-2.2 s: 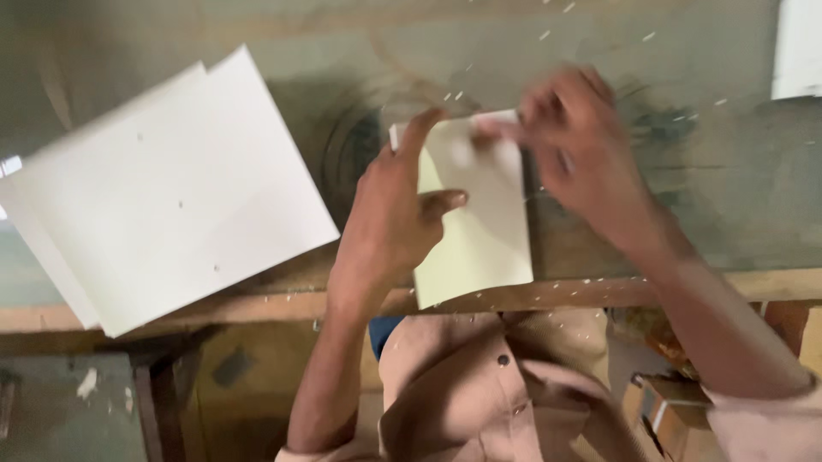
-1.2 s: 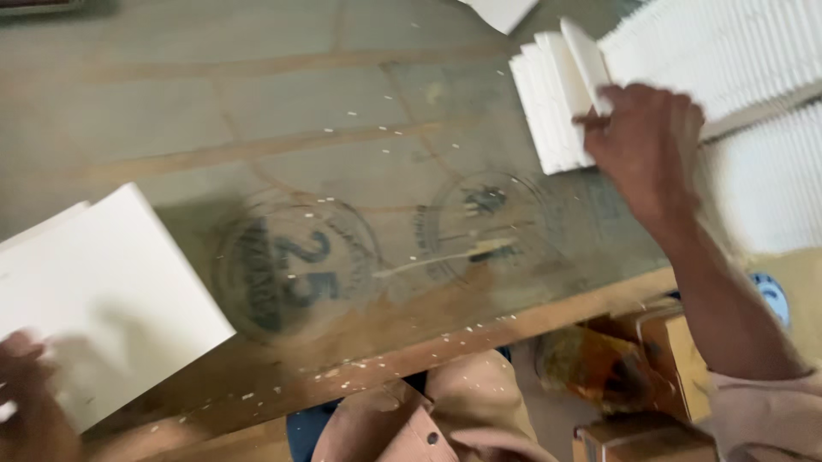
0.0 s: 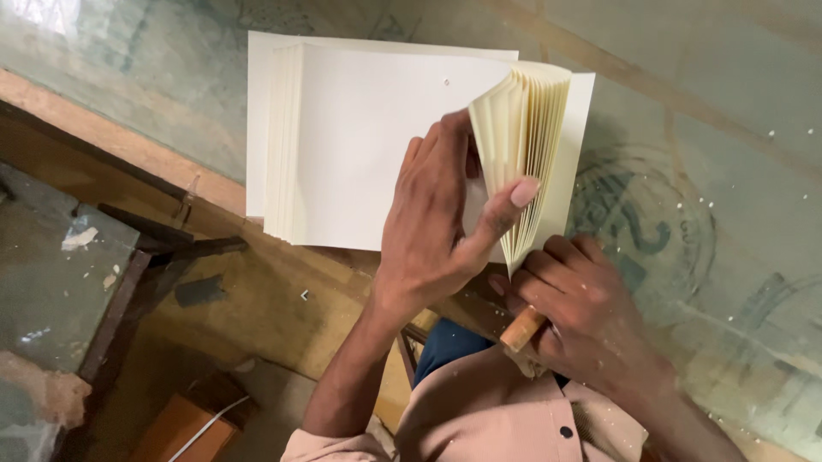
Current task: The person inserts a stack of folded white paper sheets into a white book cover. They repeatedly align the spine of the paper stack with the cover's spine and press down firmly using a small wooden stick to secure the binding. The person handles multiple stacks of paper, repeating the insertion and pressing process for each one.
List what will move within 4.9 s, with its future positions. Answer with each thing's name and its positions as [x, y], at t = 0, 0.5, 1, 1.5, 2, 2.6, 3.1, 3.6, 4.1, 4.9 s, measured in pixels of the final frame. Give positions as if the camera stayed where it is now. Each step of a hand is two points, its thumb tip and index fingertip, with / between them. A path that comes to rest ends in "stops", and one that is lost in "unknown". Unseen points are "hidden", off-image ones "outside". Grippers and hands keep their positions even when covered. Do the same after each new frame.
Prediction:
small wooden stick: [524, 327] [521, 332] [516, 161] hidden hidden hidden [734, 236] [781, 457] outside [734, 287]
bundle of white paper sheets: [430, 157] [420, 159] [470, 221] outside outside [805, 320] [782, 326] outside outside [769, 345]
left hand: [533, 188]/[482, 119] [519, 199]/[490, 177] [504, 237]/[426, 104] [553, 310]/[574, 296] [640, 342]/[676, 295] [676, 322]/[750, 270] [680, 290]/[733, 224] [685, 339]/[717, 256] [721, 397]/[735, 293] [667, 301]/[732, 246]
right hand: [522, 306]/[510, 286] [510, 319]/[505, 289] [470, 176]/[504, 148] [794, 356]/[790, 326] [696, 384]/[745, 332] [694, 380]/[713, 339] [745, 258]/[732, 235] [686, 457]/[731, 386] outside [758, 301]/[746, 297]

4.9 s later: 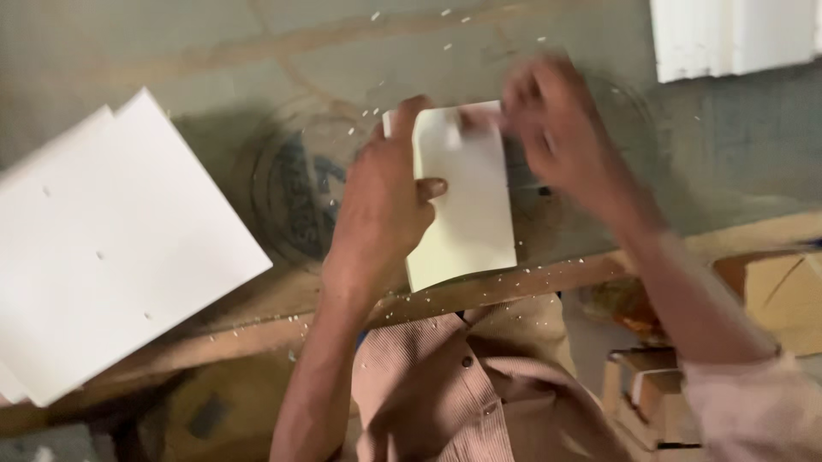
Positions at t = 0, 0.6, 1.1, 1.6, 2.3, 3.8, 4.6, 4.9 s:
small wooden stick: [488, 124] [619, 63] outside [244, 305] [318, 339] [437, 237] hidden hidden
bundle of white paper sheets: [460, 195] [479, 222] outside hidden hidden hidden hidden hidden
bundle of white paper sheets: [100, 254] [100, 254] [100, 254] [80, 280] [46, 297] [216, 312] [478, 196] [485, 269]
left hand: [430, 190]/[424, 106] [451, 222]/[420, 152] [113, 222]/[79, 207] [148, 220]/[108, 211] [128, 272]/[24, 231] [95, 398]/[8, 414] [393, 277]/[385, 235] [413, 275]/[387, 239]
right hand: [516, 120]/[501, 126] [536, 268]/[530, 244] outside [243, 296]/[250, 248] [285, 319]/[277, 307] [326, 238]/[300, 221] [470, 257]/[457, 209] [490, 255]/[487, 234]

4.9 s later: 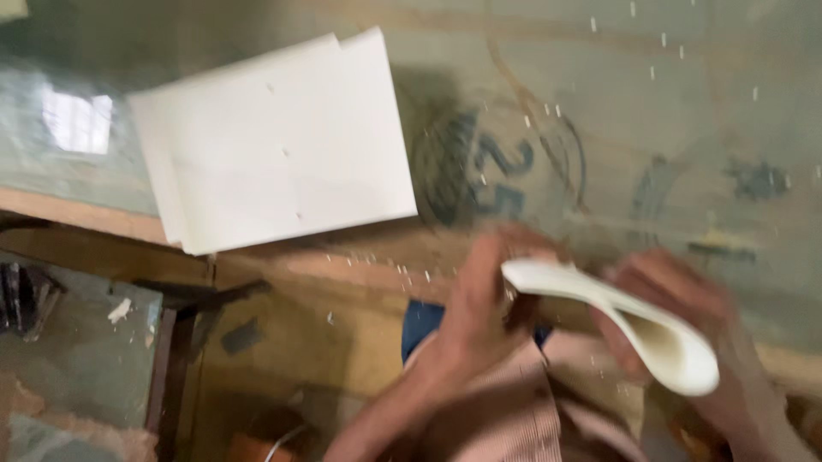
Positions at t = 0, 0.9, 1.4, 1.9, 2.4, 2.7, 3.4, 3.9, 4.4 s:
small wooden stick: hidden [612, 134] outside outside [392, 246] [428, 290] [446, 311] [380, 174] hidden
bundle of white paper sheets: [623, 314] [548, 232] [572, 272] outside hidden hidden hidden hidden hidden
bundle of white paper sheets: [285, 153] [285, 153] [285, 153] [285, 153] [296, 171] [291, 175] [277, 185] [277, 188] [586, 243]
left hand: [535, 291]/[543, 249] [563, 218]/[577, 120] [559, 264]/[527, 183] [347, 129]/[310, 102] [347, 141]/[311, 132] [376, 177]/[352, 125] [366, 197]/[344, 177] [369, 206]/[289, 141] [412, 283]/[400, 267]
right hand: [603, 305]/[612, 285] [631, 151]/[614, 147] [723, 330]/[766, 283] outside [406, 235]/[422, 195] [412, 261]/[432, 263] [414, 284]/[419, 278] [341, 220]/[367, 158] [667, 249]/[644, 206]

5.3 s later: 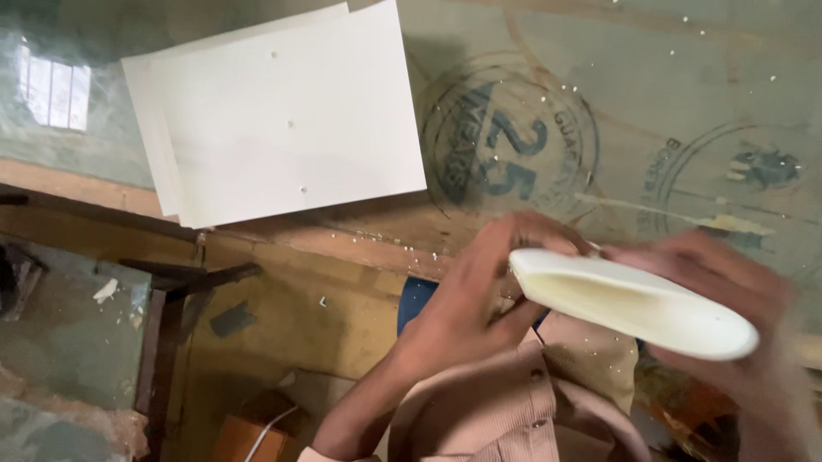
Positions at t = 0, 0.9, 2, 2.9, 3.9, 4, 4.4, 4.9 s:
small wooden stick: hidden [614, 170] hidden [438, 289] [478, 292] [416, 159] [707, 260] [604, 361]
bundle of white paper sheets: [632, 304] [593, 214] outside hidden hidden hidden hidden hidden
bundle of white paper sheets: [290, 124] [290, 124] [290, 124] [296, 160] [304, 165] [281, 165] [519, 218] [634, 197]
left hand: [542, 298]/[560, 246] [566, 210]/[580, 128] [354, 130]/[330, 96] [389, 169]/[343, 107] [385, 187]/[338, 146] [372, 182]/[294, 114] [387, 241]/[366, 229] [608, 331]/[592, 211]
right hand: [644, 324]/[627, 274] [657, 178]/[616, 156] outside [418, 261]/[415, 252] [405, 258]/[413, 235] [395, 211]/[409, 180] [597, 228]/[569, 199] [584, 331]/[602, 290]

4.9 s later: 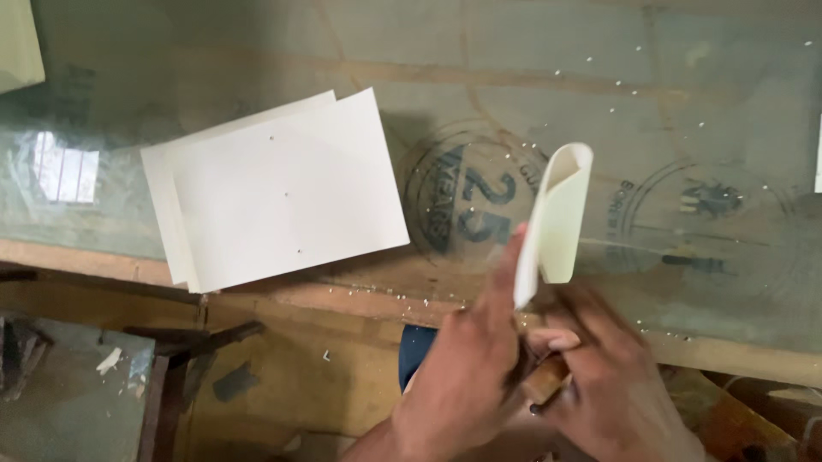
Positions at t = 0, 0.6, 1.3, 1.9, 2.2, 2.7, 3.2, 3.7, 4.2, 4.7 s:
small wooden stick: [546, 380] [547, 264] [548, 167] [527, 180] [516, 187] [494, 201] [421, 285] [419, 308] [414, 308] [341, 149]
bundle of white paper sheets: [555, 221] [560, 327] [519, 240] [532, 280] outside hidden hidden hidden hidden hidden
bundle of white paper sheets: [286, 194] [286, 194] [286, 194] [286, 194] [286, 194] [286, 194] [300, 199] [266, 200] [280, 201] [266, 208]
left hand: [542, 351]/[510, 239] [495, 363]/[495, 305] [522, 224]/[516, 148] [523, 275]/[504, 198] [405, 215]/[372, 177] [337, 159]/[301, 153] [376, 203]/[344, 144] [302, 202]/[266, 162] [324, 205]/[315, 199] [334, 229]/[234, 165]
right hand: [530, 351]/[536, 310] [555, 326]/[555, 283] [573, 165]/[537, 149] [561, 342]/[572, 309] outside [497, 214]/[467, 174] [407, 280]/[422, 271] [390, 281]/[400, 277] [391, 280]/[393, 279] [305, 182]/[348, 164]

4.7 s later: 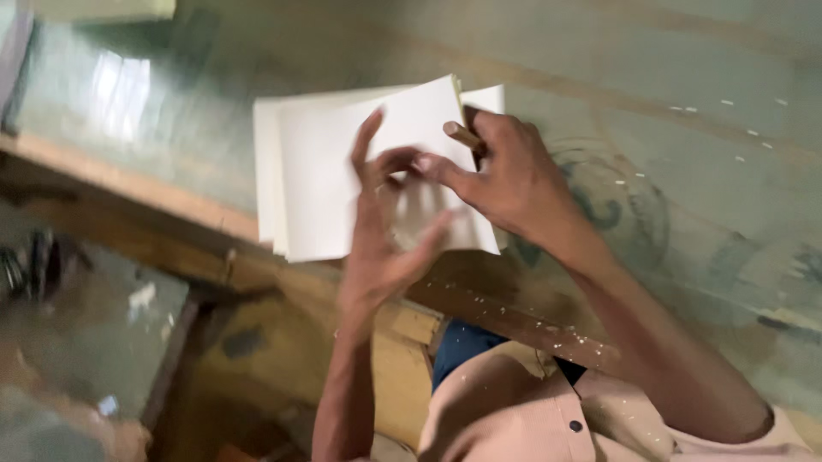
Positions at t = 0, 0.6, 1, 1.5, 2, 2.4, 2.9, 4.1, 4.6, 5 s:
small wooden stick: [465, 137] [791, 416] [737, 347] [684, 278] [642, 224] [657, 358] hidden [498, 309] [506, 316] [518, 324]
bundle of white paper sheets: [385, 173] [644, 280] [666, 285] [670, 339] [575, 275] [582, 262] outside hidden hidden hidden
bundle of white paper sheets: hidden [398, 156] [398, 156] [398, 156] [398, 156] [398, 156] [398, 156] [407, 172] [399, 176] [397, 173]
left hand: [448, 212]/[376, 122] [496, 297]/[545, 243] [588, 314]/[610, 280] [611, 311]/[642, 252] [601, 259]/[610, 188] [616, 244]/[633, 173] [533, 216]/[510, 174] [495, 186]/[452, 131] [470, 197]/[455, 188] [477, 210]/[440, 165]
right hand: [422, 159]/[462, 154] [697, 345]/[691, 306] [650, 339]/[685, 300] [645, 345]/[671, 297] [680, 235]/[642, 210] [645, 363]/[622, 337] outside [490, 284]/[479, 269] [485, 287]/[488, 281] [473, 277]/[499, 281]

